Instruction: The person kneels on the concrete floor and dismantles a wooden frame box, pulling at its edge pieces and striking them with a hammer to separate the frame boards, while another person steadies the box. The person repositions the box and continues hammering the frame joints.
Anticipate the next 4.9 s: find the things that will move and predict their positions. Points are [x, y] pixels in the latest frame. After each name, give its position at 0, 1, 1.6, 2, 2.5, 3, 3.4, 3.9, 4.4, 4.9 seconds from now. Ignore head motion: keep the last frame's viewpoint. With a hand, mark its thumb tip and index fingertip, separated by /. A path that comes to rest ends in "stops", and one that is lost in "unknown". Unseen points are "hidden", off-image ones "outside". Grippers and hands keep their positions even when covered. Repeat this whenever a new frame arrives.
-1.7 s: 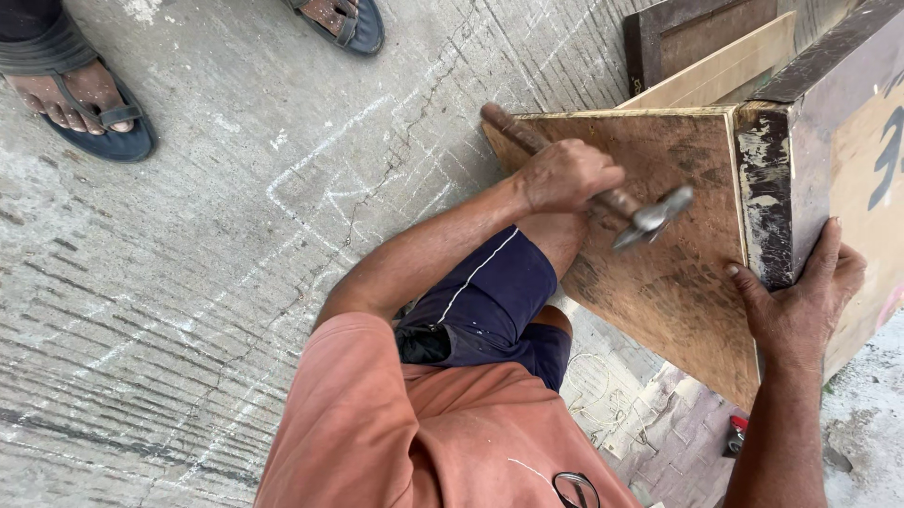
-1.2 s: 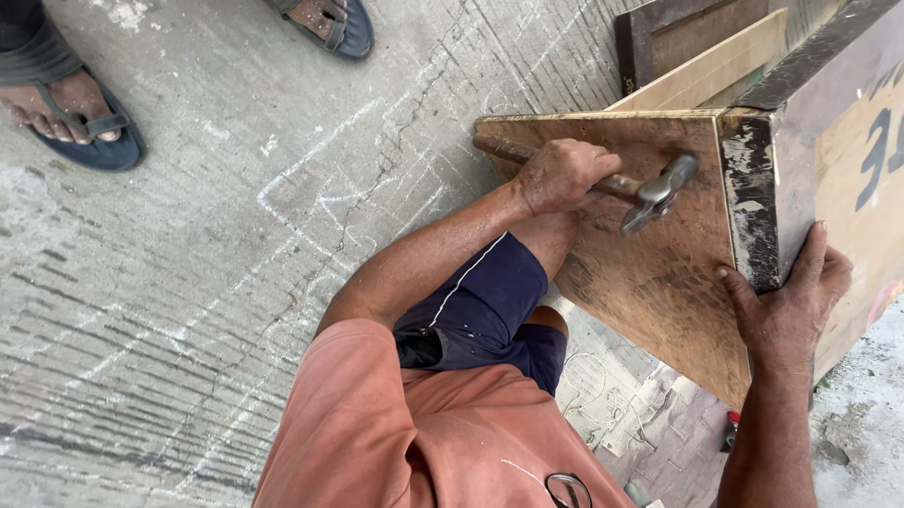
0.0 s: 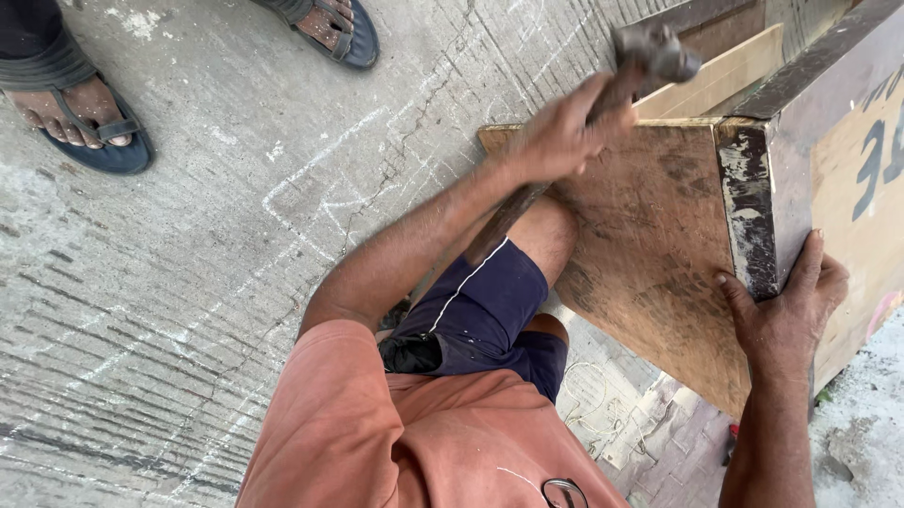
wooden-handled hammer: [579, 138] [583, 167] [585, 145] [587, 146] [586, 147] [465, 162] [367, 227] [421, 299] stops
plywood box with dark brown frame: [742, 200] [742, 200] [742, 200] [742, 200] [742, 200] [740, 236] [753, 257] [732, 243] [711, 242] [736, 231]
left hand: [623, 124]/[626, 89] [645, 112]/[639, 128] [654, 90]/[653, 101] [650, 95]/[647, 101] [642, 103]/[641, 112] [502, 146]/[504, 120] [438, 163]/[436, 138] [745, 230]/[771, 184] [686, 232]/[763, 160] [687, 322]/[769, 312]
right hand: [718, 284]/[817, 248] [721, 285]/[820, 248] [720, 286]/[824, 243] [722, 285]/[824, 243] [724, 287]/[822, 245] [688, 269]/[773, 234] [676, 251]/[763, 206] [659, 242]/[744, 206] [686, 361]/[712, 351] [680, 347]/[724, 338]

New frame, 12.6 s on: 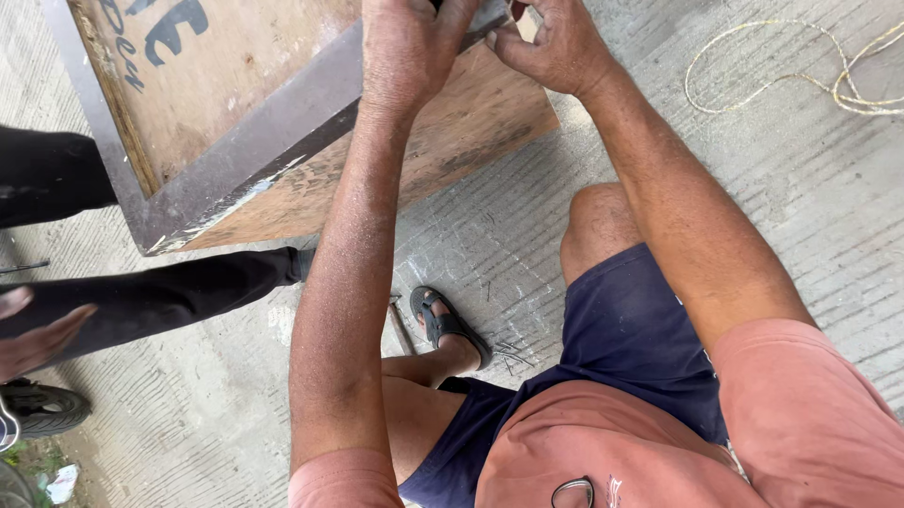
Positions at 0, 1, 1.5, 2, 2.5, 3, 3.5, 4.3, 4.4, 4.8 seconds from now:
wooden-handled hammer: [401, 327] [401, 327] [416, 336] [357, 307] [339, 141] [379, 136] [372, 134] [331, 125] [328, 124] [333, 157]
plywood box with dark brown frame: [297, 106] [374, 207] [322, 177] [264, 144] [298, 100] stops
left hand: outside [408, 190]/[399, 177] [436, 343]/[417, 341] [362, 341]/[353, 324] [340, 180]/[353, 133] [379, 147]/[379, 78] [385, 124]/[381, 33] [333, 137]/[340, 81] [326, 136]/[327, 86] [327, 160]/[342, 131]

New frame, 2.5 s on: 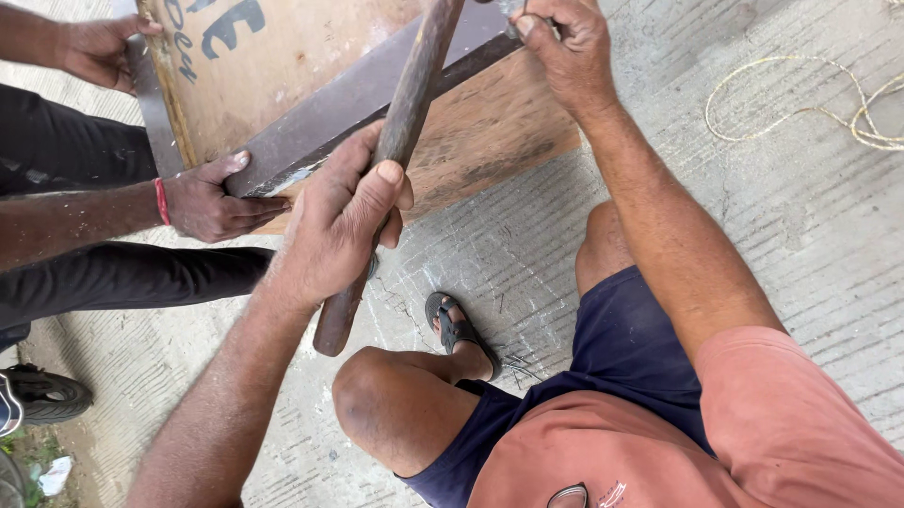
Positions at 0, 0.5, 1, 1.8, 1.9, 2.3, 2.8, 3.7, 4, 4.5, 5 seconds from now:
wooden-handled hammer: [403, 127] [448, 121] [455, 112] [402, 110] [392, 112] [385, 147] [456, 182] [452, 193] [401, 172] [383, 170] [419, 66]
plywood box with dark brown frame: [353, 99] [353, 99] [353, 99] [353, 99] [353, 99] [353, 99] [343, 93] [329, 84] [326, 53] [343, 31] [344, 17]
left hand: [394, 167]/[404, 127] [438, 135]/[437, 75] [454, 110]/[451, 30] [392, 125]/[398, 77] [381, 127]/[382, 82] [374, 153]/[387, 128] [440, 219]/[435, 171] [447, 227]/[437, 173] [397, 213]/[405, 177] [370, 201]/[384, 179] [379, 143]/[394, 92]
right hand: [521, 25]/[519, 23] [508, 30]/[507, 26] [505, 26]/[507, 25] [500, 28]/[502, 20] [519, 30]/[509, 14] [517, 36]/[508, 5] unknown

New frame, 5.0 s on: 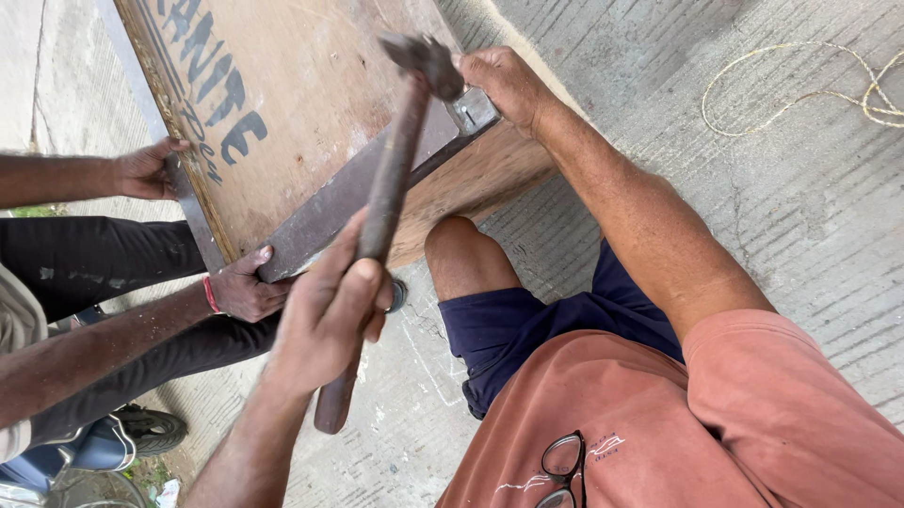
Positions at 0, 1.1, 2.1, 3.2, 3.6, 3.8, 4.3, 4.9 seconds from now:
wooden-handled hammer: [381, 219] [126, 331] [400, 200] [206, 250] [322, 173] [460, 188] [472, 152] [429, 149]
plywood box with dark brown frame: [332, 127] [351, 114] stops
left hand: [365, 267]/[376, 207] [356, 304]/[366, 285] [372, 248]/[392, 239] [393, 266]/[401, 268] [390, 256]/[408, 232] [451, 222]/[464, 212] [453, 211]/[466, 219] [477, 204]/[483, 188]
right hand: [457, 63]/[460, 92] [458, 68]/[464, 93] [459, 63]/[466, 95] [481, 67]/[488, 93] [490, 63]/[487, 83] [494, 60]/[489, 78] [506, 46]/[505, 70] [524, 28]/[516, 47]

